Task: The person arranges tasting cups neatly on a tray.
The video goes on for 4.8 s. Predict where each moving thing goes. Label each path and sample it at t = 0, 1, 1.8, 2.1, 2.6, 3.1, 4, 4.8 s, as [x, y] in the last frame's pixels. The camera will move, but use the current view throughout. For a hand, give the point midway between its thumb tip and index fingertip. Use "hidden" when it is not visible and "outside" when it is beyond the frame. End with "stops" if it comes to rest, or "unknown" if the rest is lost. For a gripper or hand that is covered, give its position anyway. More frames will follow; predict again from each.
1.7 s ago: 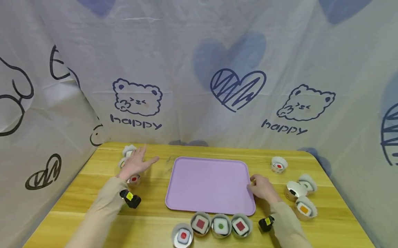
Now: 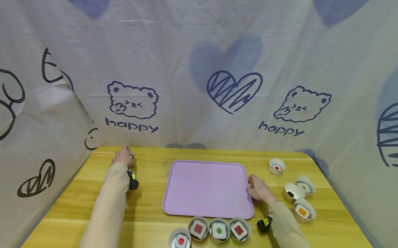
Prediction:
paper cup with white-topped sushi: [128, 157] [142, 146] [166, 153] [173, 156] [178, 161] [179, 164] stops
left hand: [135, 155] [145, 146] [168, 152] [175, 155] [181, 160] [181, 161] stops

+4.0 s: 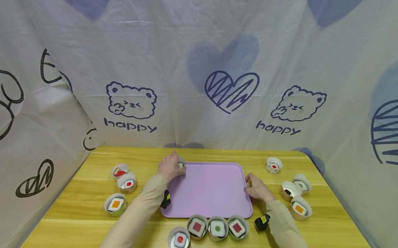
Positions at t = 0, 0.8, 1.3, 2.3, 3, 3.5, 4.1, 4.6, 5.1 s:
left hand: [180, 162] [180, 163] [181, 164] [178, 157] [152, 150] [133, 155] [127, 160] [127, 164] [128, 168]

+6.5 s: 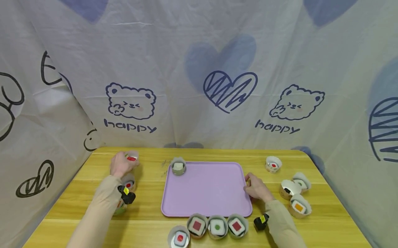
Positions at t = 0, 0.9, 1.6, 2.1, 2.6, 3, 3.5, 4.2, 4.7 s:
paper cup with red roe and green garnish sushi: [131, 158] [150, 148] [167, 149] [179, 151] [191, 155] [195, 158] [196, 161] [197, 164] [198, 165]
left hand: [135, 159] [153, 148] [170, 149] [181, 151] [191, 154] [195, 156] [197, 158] [198, 161] [198, 162]

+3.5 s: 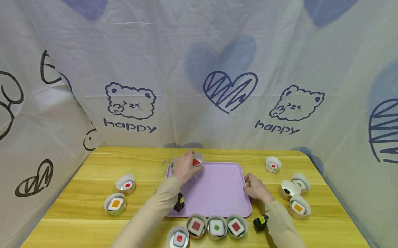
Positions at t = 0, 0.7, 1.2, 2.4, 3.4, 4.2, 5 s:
left hand: [197, 159] [197, 161] [198, 163] [198, 163] [194, 163] [167, 167] [139, 174]

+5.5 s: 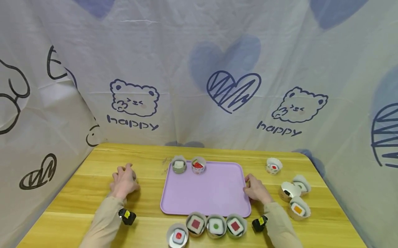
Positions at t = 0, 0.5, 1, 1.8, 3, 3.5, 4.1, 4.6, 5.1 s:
paper cup with red-dot sushi: [129, 180] [129, 178] [129, 177] [137, 169] [163, 165] [177, 164] [193, 164] [203, 163] [212, 162]
left hand: [137, 173] [135, 174] [134, 175] [141, 167] [166, 162] [178, 162] [193, 162] [204, 161] [212, 160]

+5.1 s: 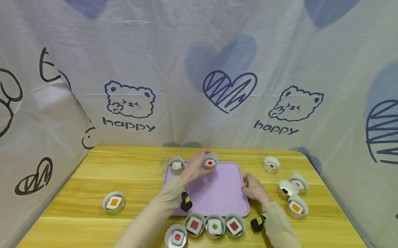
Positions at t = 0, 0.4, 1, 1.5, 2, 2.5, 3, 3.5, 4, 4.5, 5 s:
left hand: [210, 160] [213, 160] [216, 162] [215, 162] [213, 162] [212, 161] [213, 164] [206, 170] [188, 174] [159, 178] [135, 183]

